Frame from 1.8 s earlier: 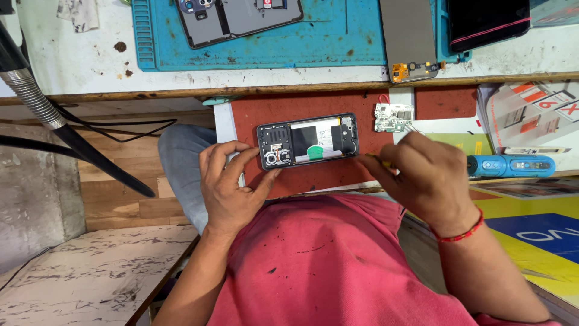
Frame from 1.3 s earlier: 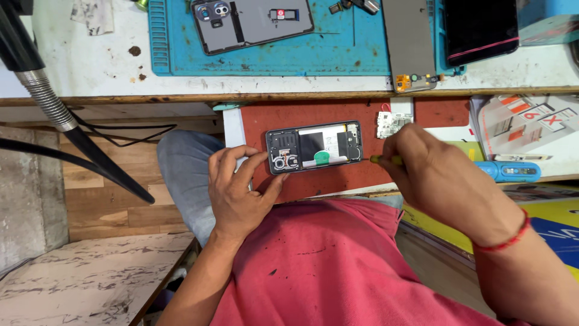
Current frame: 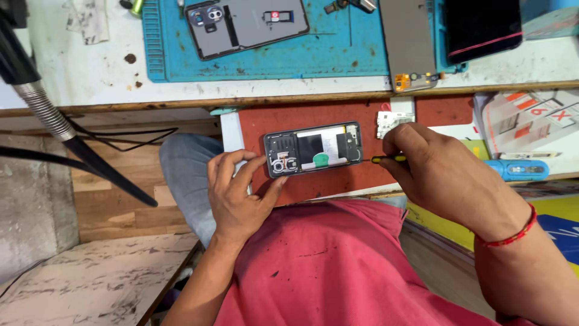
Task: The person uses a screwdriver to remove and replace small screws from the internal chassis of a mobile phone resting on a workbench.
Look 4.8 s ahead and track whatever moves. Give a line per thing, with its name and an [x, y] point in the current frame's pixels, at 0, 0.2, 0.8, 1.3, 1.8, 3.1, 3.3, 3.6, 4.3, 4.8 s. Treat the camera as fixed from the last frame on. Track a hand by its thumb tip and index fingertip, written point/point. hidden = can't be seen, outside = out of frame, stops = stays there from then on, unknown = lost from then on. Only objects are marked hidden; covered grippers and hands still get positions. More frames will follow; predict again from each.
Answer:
black and yellow screwdriver: [393, 159] [403, 151] hidden hidden hidden hidden hidden hidden hidden hidden
right hand: [383, 160]/[396, 145] [391, 150]/[403, 132] [284, 24]/[288, 21] [270, 22]/[277, 19] [279, 18]/[279, 15] [370, 146]/[375, 141] [364, 153]/[370, 148] [370, 151]/[374, 146] [360, 166]/[363, 162] [362, 169]/[361, 161]

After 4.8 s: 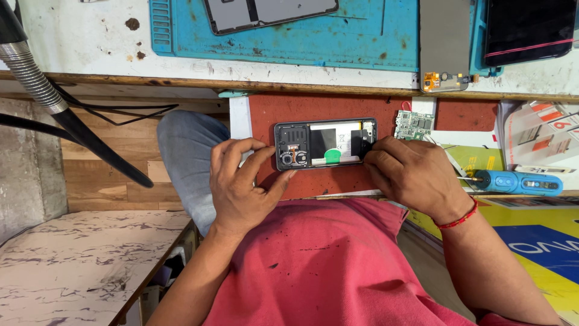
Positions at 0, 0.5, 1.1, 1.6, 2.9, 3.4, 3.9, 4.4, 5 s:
black and yellow screwdriver: hidden hidden hidden [368, 226] [417, 164] [401, 178] [402, 170] [385, 171] [399, 165]
right hand: [371, 169]/[371, 160] [380, 177]/[364, 158] [385, 169]/[382, 154] [373, 219]/[382, 187] [399, 157]/[449, 162] [383, 171]/[420, 176] [381, 173]/[409, 171] [382, 172]/[395, 162] [379, 173]/[397, 167]

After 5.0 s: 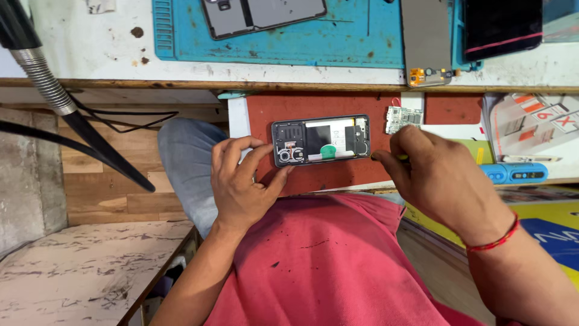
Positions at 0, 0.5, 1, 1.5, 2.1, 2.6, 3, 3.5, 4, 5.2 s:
black and yellow screwdriver: [398, 157] [397, 155] [396, 153] [391, 159] [415, 25] outside [341, 52] [392, 126] [376, 129] [444, 115]
right hand: [380, 165]/[396, 159] [382, 162]/[395, 150] [386, 160]/[401, 142] [382, 169]/[394, 144] [387, 35]/[391, 26] [291, 2]/outside outside [369, 123]/[377, 116] [361, 119]/[364, 119] [498, 109]/[467, 103]

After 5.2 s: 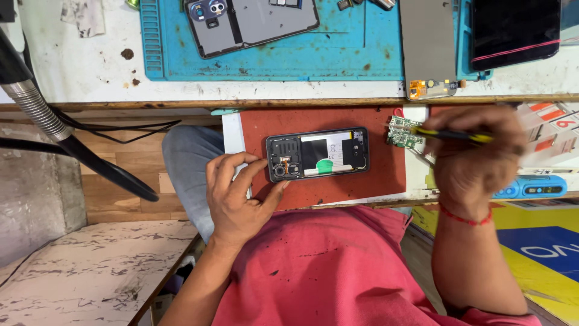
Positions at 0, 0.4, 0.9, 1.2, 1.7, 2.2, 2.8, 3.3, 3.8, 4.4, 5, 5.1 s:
black and yellow screwdriver: [441, 134] [430, 113] [421, 120] [417, 120] [415, 121] [397, 129] [389, 130] [385, 128] [385, 121] [385, 122] [386, 124] [381, 119]
right hand: [498, 131]/[466, 122] [411, 117]/[483, 97] [398, 127]/[456, 111] [400, 127]/[442, 114] [395, 127]/[454, 118] [380, 135]/[426, 127] [367, 131]/[385, 121] [370, 130]/[384, 115] [378, 128]/[391, 114] [378, 132]/[391, 116] [381, 127]/[388, 110] [377, 121]/[390, 95]

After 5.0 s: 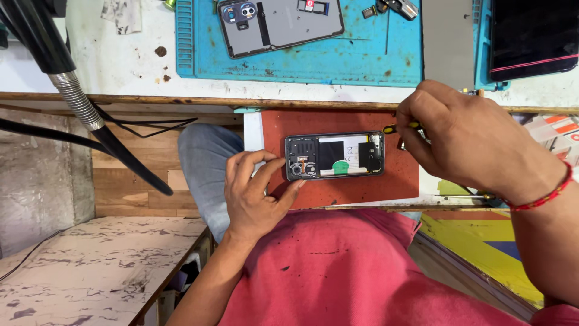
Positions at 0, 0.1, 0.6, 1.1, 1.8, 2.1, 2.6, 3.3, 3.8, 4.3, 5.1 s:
black and yellow screwdriver: [406, 126] [404, 120] hidden hidden hidden hidden hidden hidden [388, 240] [449, 155] [438, 159]
right hand: [401, 129]/[409, 113] [399, 122]/[414, 97] [286, 5]/[287, 3] outside [395, 151]/[401, 150] [385, 153]/[389, 151] [387, 153]/[386, 148] [395, 158]/[388, 143] [394, 216]/[394, 201] [420, 149]/[487, 157] [416, 152]/[470, 165]

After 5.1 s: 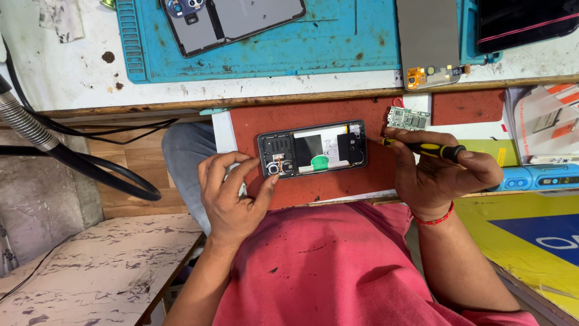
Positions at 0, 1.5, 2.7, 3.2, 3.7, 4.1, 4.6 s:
black and yellow screwdriver: [418, 148] [389, 137] hidden hidden hidden [390, 110] hidden
right hand: [396, 142]/[449, 153] [382, 145]/[388, 121] outside [258, 4]/[259, 3] [256, 5]/[264, 9] [362, 108]/[371, 104] [361, 142]/[363, 136]

